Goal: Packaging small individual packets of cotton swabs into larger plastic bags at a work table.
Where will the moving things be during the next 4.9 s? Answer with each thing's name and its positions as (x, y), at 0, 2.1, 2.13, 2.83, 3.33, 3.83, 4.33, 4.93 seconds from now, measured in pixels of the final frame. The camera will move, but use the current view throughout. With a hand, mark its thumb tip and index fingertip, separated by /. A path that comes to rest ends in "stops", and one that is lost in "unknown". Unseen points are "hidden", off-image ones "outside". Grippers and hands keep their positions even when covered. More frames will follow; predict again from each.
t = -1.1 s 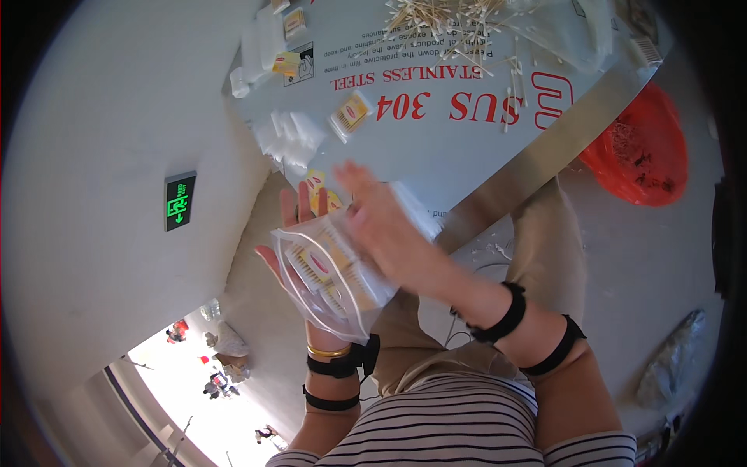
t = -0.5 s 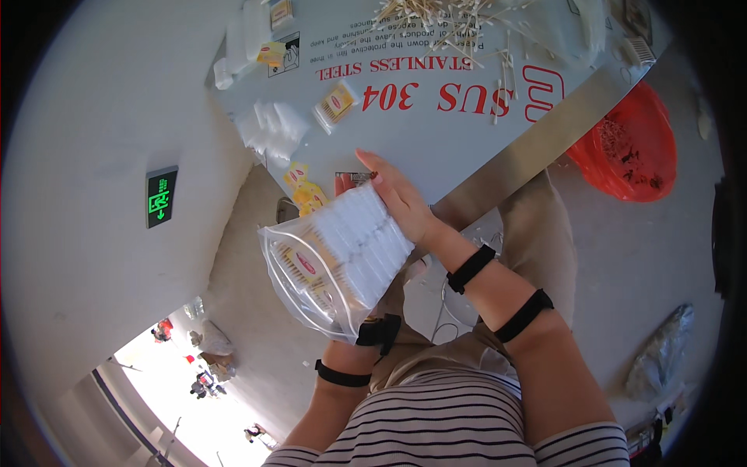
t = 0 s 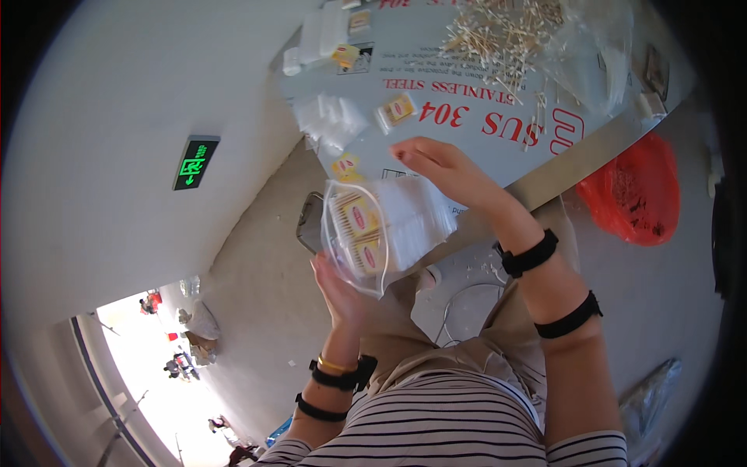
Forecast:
large clear zip bag of swab packets: (385, 228) (401, 238) (403, 238) (401, 235) (399, 229) (407, 200) (431, 194) (423, 201)
left hand: (314, 262)/(337, 240) (391, 230)/(394, 212) (388, 228)/(392, 212) (382, 216)/(378, 208) (378, 206)/(376, 194) (336, 195)/(342, 198) (380, 217)/(383, 219) (382, 217)/(386, 218)
right hand: (407, 154)/(394, 150) (407, 208)/(391, 181) (405, 214)/(385, 182) (417, 219)/(398, 195) (413, 203)/(396, 183) (481, 172)/(478, 148) (499, 242)/(498, 200) (472, 229)/(462, 177)

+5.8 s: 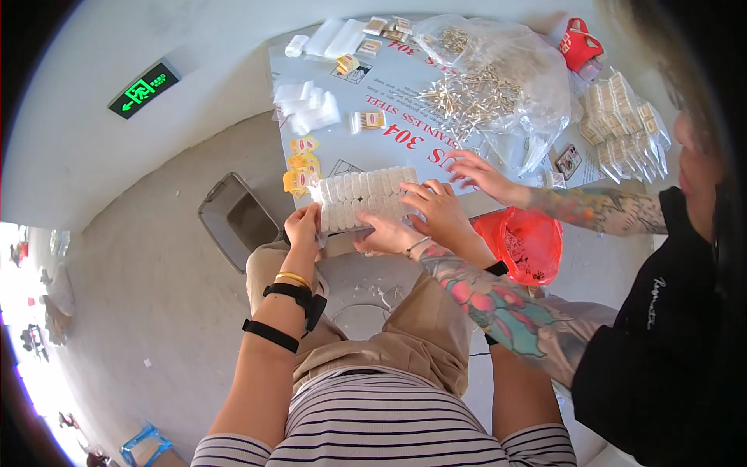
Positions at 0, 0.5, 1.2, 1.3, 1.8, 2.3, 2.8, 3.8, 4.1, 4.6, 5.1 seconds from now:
small cotton swab packet: hidden hidden hidden hidden hidden hidden hidden hidden hidden (312, 202) (284, 213)
small cotton swab packet: hidden hidden hidden hidden hidden hidden hidden hidden hidden (317, 229) (297, 238)
left hand: (314, 203)/(317, 206) (315, 203)/(317, 207) (318, 203)/(321, 208) (317, 203)/(321, 208) (319, 203)/(324, 209) (319, 203)/(323, 209) (321, 203)/(326, 208) (327, 210)/(322, 191) (324, 208)/(318, 188) (295, 207)/(300, 199) (277, 219)/(273, 215)
right hand: (415, 220)/(406, 202) (406, 213)/(392, 207) (390, 208)/(377, 205) (386, 208)/(372, 206) (377, 211)/(365, 209) (367, 212)/(353, 211) (357, 215)/(341, 215) (360, 223)/(342, 216) (357, 227)/(340, 217) (359, 225)/(340, 217) (377, 216)/(359, 206)

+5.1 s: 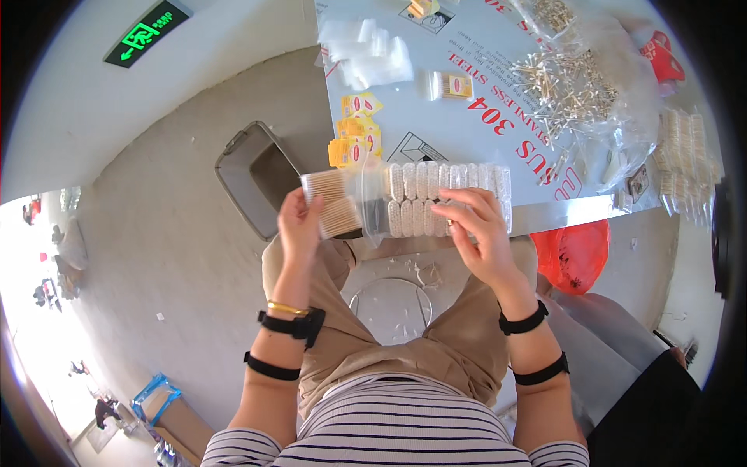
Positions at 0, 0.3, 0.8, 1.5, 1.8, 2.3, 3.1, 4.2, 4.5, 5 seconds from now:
small cotton swab packet: (324, 187) (277, 123) (406, 82) stops
small cotton swab packet: (338, 217) (301, 163) (427, 113) stops
small cotton swab packet: (396, 182) (396, 182) (396, 182) (395, 183) (397, 184) (382, 189) (305, 213) outside outside outside
left hand: (317, 197)/(311, 190) (275, 140)/(266, 130) (329, 126)/(333, 118) (378, 216)/(385, 175) (380, 208)/(388, 172) (379, 213)/(381, 173) (327, 232)/(313, 186) (343, 411)/(318, 421) outside (369, 447)/(350, 458)
right hand: (456, 227)/(437, 212) (480, 225)/(470, 205) (469, 217)/(458, 196) (425, 226)/(410, 205) (422, 226)/(406, 201) (401, 230)/(394, 213) (400, 224)/(401, 216) (363, 444)/(337, 449) outside outside

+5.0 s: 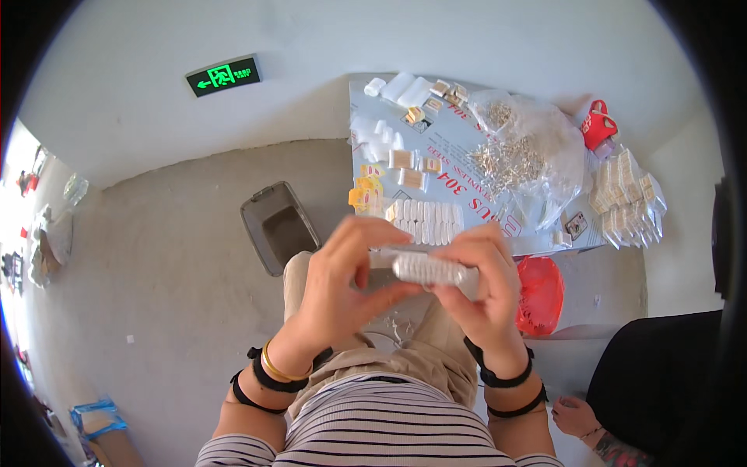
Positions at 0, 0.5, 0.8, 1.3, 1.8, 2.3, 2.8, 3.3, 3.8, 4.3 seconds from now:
small cotton swab packet: (432, 269) (348, 241) (352, 223) (373, 222) (380, 219) stops
left hand: (397, 281)/(393, 248) (337, 240)/(334, 243) (347, 219)/(344, 226) (374, 221)/(369, 225) (382, 219)/(381, 222) (386, 229)/(375, 229) (383, 222)/(375, 226) (381, 221)/(377, 226) (375, 220)/(376, 225) (372, 221)/(372, 226)
right hand: (433, 288)/(435, 263) (369, 270)/(368, 254) (398, 256)/(395, 247) (402, 254)/(401, 246) (396, 250)/(394, 233) (414, 234)/(407, 227) (424, 235)/(416, 231) (430, 236)/(423, 233) (437, 237)/(432, 235) (445, 236)/(439, 233)

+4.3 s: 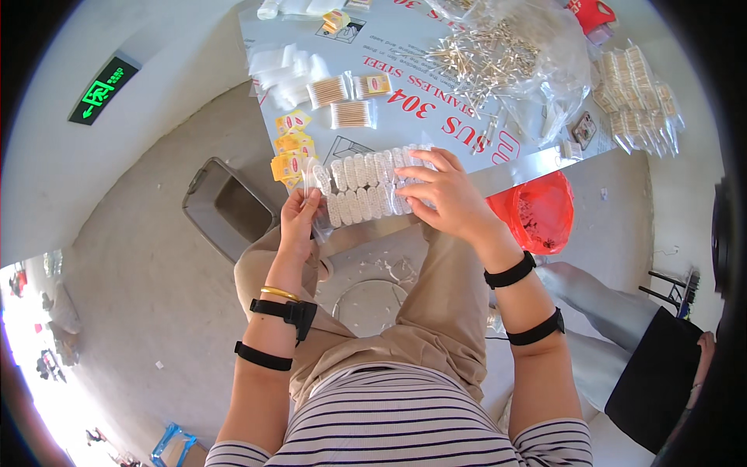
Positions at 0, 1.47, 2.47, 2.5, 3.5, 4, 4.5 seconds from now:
large clear zip bag of swab packets: (370, 186) (377, 185) (363, 190) (365, 189) (386, 178) (418, 187) (417, 182)
small cotton swab packet: (320, 179) (317, 179) hidden hidden hidden (393, 170) (394, 164)
left hand: (315, 191)/(318, 195) (314, 190)/(316, 195) (313, 183)/(318, 181) (320, 185)/(323, 184) (402, 199)/(403, 175) (391, 192)/(389, 167) (365, 168)/(358, 162)
right hand: (416, 198)/(407, 195) (452, 187)/(444, 184) (307, 161)/(319, 153) (308, 165)/(321, 156) (445, 140)/(440, 144) (473, 166)/(464, 163) (458, 167)/(456, 155)

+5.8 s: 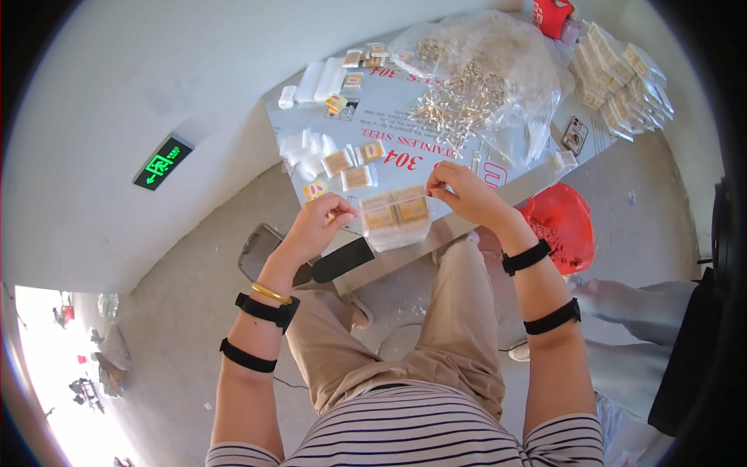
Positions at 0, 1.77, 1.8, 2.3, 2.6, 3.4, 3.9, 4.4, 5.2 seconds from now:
left hand: (351, 219)/(349, 216) (376, 210)/(373, 205) (377, 210)/(373, 205) unknown
right hand: (435, 193)/(436, 189) (404, 209)/(405, 201) (404, 209)/(404, 201) (402, 210)/(405, 202) (403, 209)/(404, 202) (405, 205)/(406, 202) (432, 193)/(433, 188) (429, 199)/(429, 193) (391, 193)/(392, 192)

